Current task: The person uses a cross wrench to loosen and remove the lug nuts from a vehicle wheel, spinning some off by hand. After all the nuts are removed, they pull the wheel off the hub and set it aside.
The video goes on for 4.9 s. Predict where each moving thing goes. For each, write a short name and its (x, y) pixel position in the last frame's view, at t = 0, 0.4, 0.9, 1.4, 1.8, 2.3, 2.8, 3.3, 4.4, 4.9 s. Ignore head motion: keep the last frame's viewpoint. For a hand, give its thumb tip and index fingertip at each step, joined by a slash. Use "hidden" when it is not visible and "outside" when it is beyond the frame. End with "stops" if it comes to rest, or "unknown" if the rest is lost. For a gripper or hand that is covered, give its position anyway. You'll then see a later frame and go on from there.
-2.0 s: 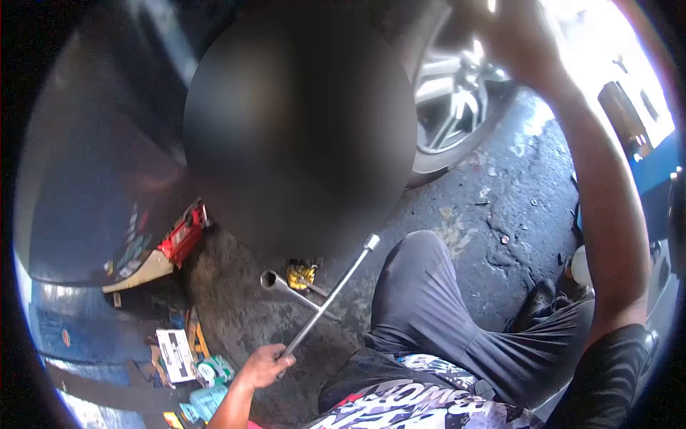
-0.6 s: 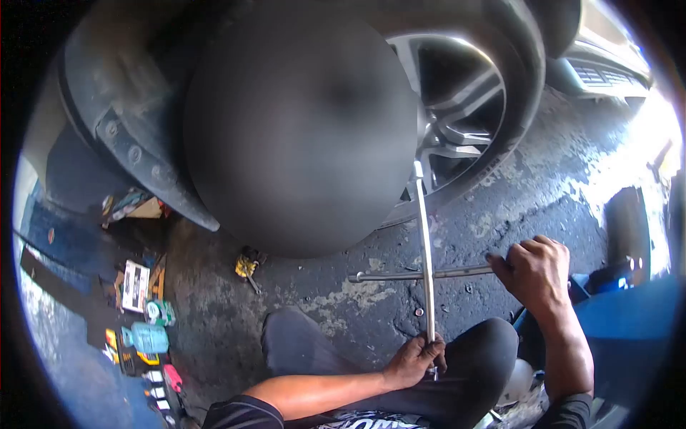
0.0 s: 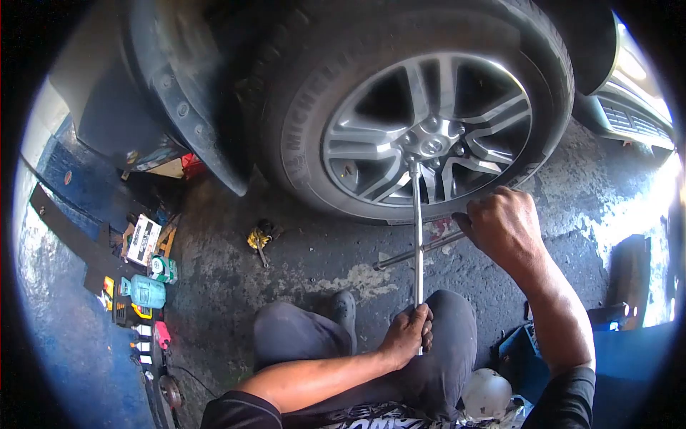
chrome cross wrench: (419, 251) (413, 240) (424, 232) stops
left hand: (425, 306)/(431, 320) (425, 296)/(431, 310) (442, 272)/(443, 289) (442, 261)/(444, 278) (444, 283)/(450, 298) (440, 268)/(437, 285) (445, 278)/(452, 282) (443, 281)/(444, 298) (447, 277)/(447, 284) (442, 269)/(440, 282)
right hand: (468, 219)/(480, 216) (438, 206)/(443, 200) (514, 273)/(519, 273) (542, 256)/(556, 242) (487, 210)/(478, 186) (524, 269)/(532, 260) (373, 256)/(349, 238) (500, 207)/(502, 193) (371, 217)/(367, 203) (537, 259)/(546, 239)

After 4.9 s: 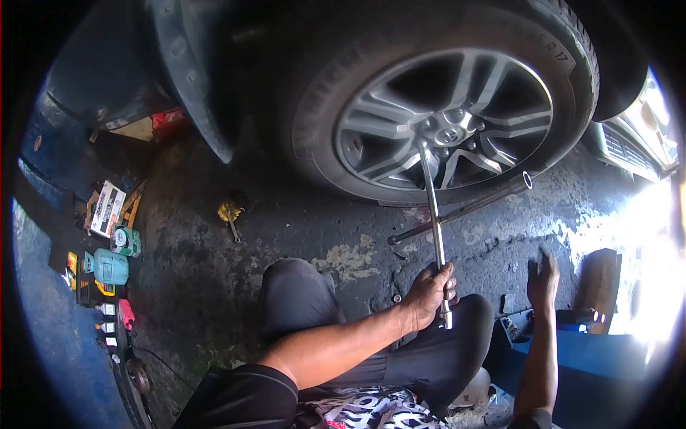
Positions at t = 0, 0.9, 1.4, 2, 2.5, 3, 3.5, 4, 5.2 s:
chrome cross wrench: (436, 222) (437, 223) (440, 214) (486, 234) (512, 213) (508, 207) (515, 198) (506, 205) (506, 207)
left hand: (453, 264)/(451, 277) (451, 263)/(452, 271) (451, 261)/(452, 267) (491, 291)/(490, 306) (530, 268)/(532, 276) (524, 239)/(524, 248) (520, 234)/(528, 238) (523, 266)/(523, 279) (525, 273)/(527, 282)
right hand: (533, 262)/(543, 244) (506, 221)/(514, 203) (471, 177)/(479, 157) (560, 177)/(564, 153) (516, 159)/(524, 132) (558, 269)/(557, 265) (520, 208)/(519, 183) (519, 309)/(523, 306) (533, 248)/(534, 235)

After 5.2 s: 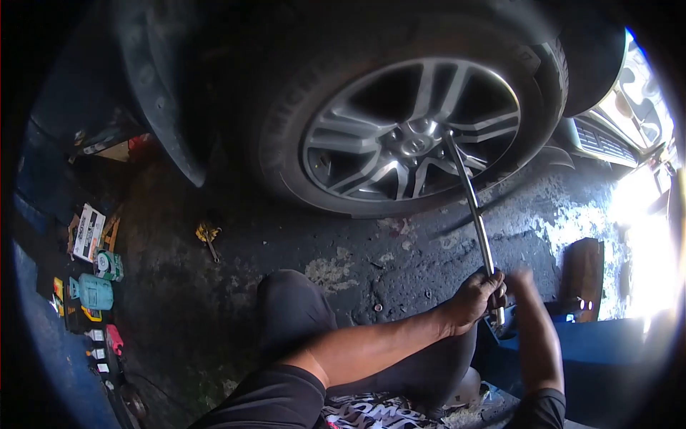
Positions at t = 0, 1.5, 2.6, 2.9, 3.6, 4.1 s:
chrome cross wrench: (476, 212) (476, 208) (483, 209) (492, 208) (477, 207) (475, 209)
left hand: (500, 275)/(503, 283) (499, 275)/(503, 288) (512, 266)/(510, 280) (501, 266)/(502, 279) (499, 249)/(501, 262) (492, 254)/(503, 267)
right hand: (508, 248)/(509, 235) (515, 228)/(514, 219) (561, 244)/(565, 236) (523, 157)/(520, 135) (494, 282)/(494, 285) (582, 221)/(586, 197)

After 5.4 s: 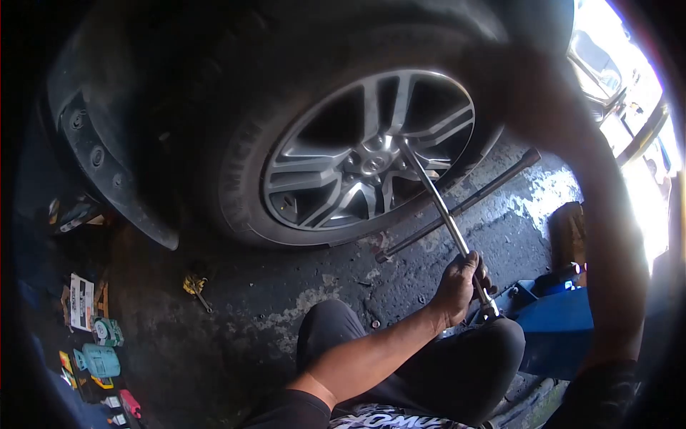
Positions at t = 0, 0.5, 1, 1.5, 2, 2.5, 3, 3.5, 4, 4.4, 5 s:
chrome cross wrench: (447, 218) (449, 218) (459, 229) (399, 260) (387, 250) (385, 253) (382, 253) (384, 252) (385, 253) (389, 253) (391, 270)
left hand: (474, 252)/(481, 267) (475, 252)/(483, 265) (491, 268)/(497, 283) (432, 293)/(442, 304) (412, 283)/(417, 293) (410, 285)/(421, 284) (416, 318)/(425, 307) (259, 257)/(279, 246) (283, 233)/(310, 238) (290, 228)/(321, 245) (298, 258)/(317, 282)
right hand: (472, 81)/(490, 80) (525, 89)/(529, 80) (511, 145)/(517, 149) (446, 170)/(448, 171) (451, 217)/(454, 210) (281, 302)/(278, 297) (285, 289)/(284, 283) (387, 192)/(392, 187) (422, 210)/(409, 226) (427, 203)/(409, 210) (398, 248)/(404, 259)

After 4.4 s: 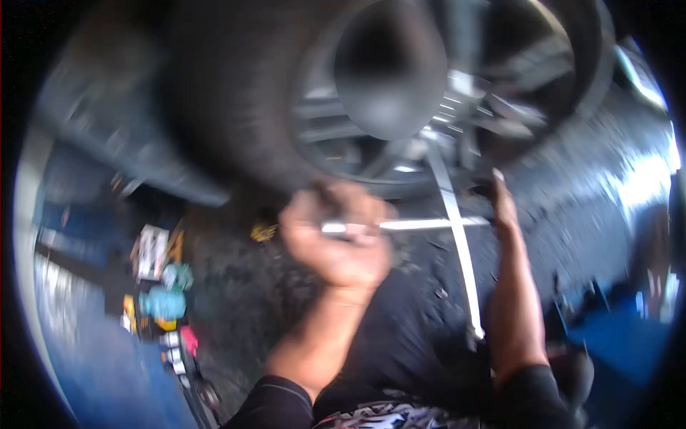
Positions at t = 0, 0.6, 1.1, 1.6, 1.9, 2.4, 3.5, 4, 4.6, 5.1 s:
chrome cross wrench: (456, 222) (456, 242) (475, 230) (482, 236) (487, 229) (490, 229) (498, 212) (503, 204) (496, 200) (494, 198)
left hand: (302, 189)/(343, 211) (318, 225)/(341, 256) (292, 204)/(305, 230) (325, 211)/(336, 227) (331, 222)/(361, 220) (369, 236)/(376, 218) (517, 282)/(523, 312) (528, 261)/(528, 282) (519, 246)/(520, 275) (525, 307)/(523, 339)
right hand: (512, 162)/(492, 168) (474, 212)/(480, 225) (536, 187)/(548, 211) (564, 198)/(579, 215) (576, 175)/(591, 192) (591, 150)/(606, 172) (607, 148)/(616, 99) (550, 285)/(549, 278) unknown

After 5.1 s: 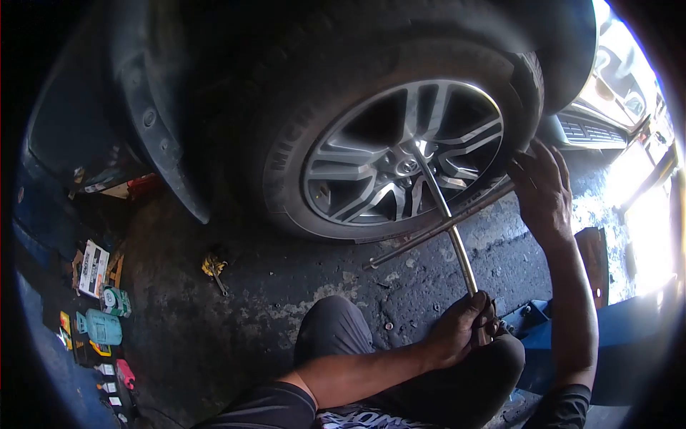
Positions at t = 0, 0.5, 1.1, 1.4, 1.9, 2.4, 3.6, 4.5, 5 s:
chrome cross wrench: (450, 223) (450, 222) (450, 224) (448, 225) (451, 225) (452, 220) (452, 219) (453, 260) (445, 255)
left hand: (479, 293)/(482, 316) (480, 272)/(485, 290) (473, 265)/(476, 284) (471, 263)/(477, 280) (484, 285)/(487, 308) (480, 272)/(482, 294) (479, 272)/(486, 286) (483, 305)/(486, 315) (470, 296)/(471, 306)
right hand: (519, 179)/(512, 163) (474, 293)/(473, 296) (539, 238)/(553, 224) (544, 211)/(559, 178) (522, 179)/(516, 161) (491, 299)/(486, 288) (547, 101)/(540, 97) (504, 186)/(513, 191) (493, 183)/(497, 187)

